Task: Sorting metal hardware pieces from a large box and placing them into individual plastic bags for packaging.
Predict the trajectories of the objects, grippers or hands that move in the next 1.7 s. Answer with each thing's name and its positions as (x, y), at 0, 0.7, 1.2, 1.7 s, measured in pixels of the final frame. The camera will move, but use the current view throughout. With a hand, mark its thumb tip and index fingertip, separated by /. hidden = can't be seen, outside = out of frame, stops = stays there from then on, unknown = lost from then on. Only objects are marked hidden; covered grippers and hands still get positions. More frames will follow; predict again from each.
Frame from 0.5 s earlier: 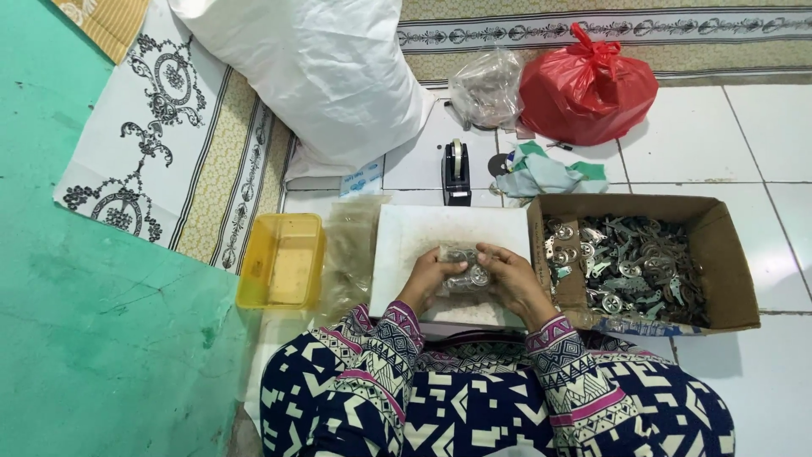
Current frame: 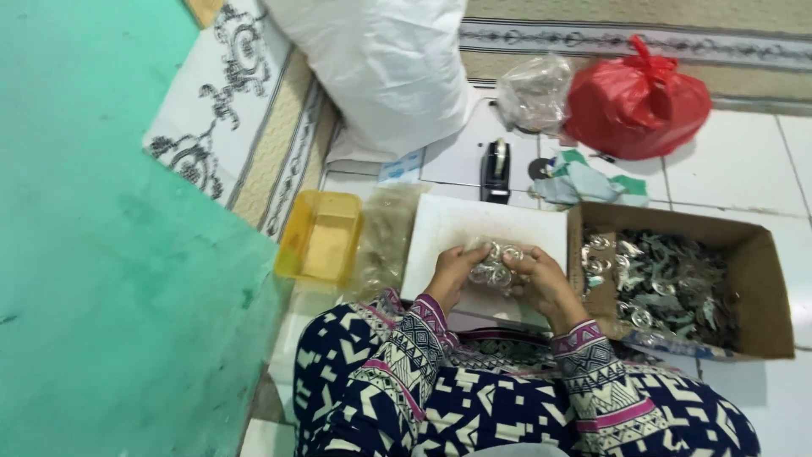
small clear plastic bag of metal pieces: (496, 267) (293, 278) (294, 316) (299, 302)
left hand: (493, 246)/(483, 254) (269, 279)/(267, 280) (275, 316)/(274, 323) (285, 301)/(283, 303)
right hand: (503, 256)/(512, 248) (304, 271)/(306, 253) (307, 315)/(301, 307) (316, 311)/(306, 289)

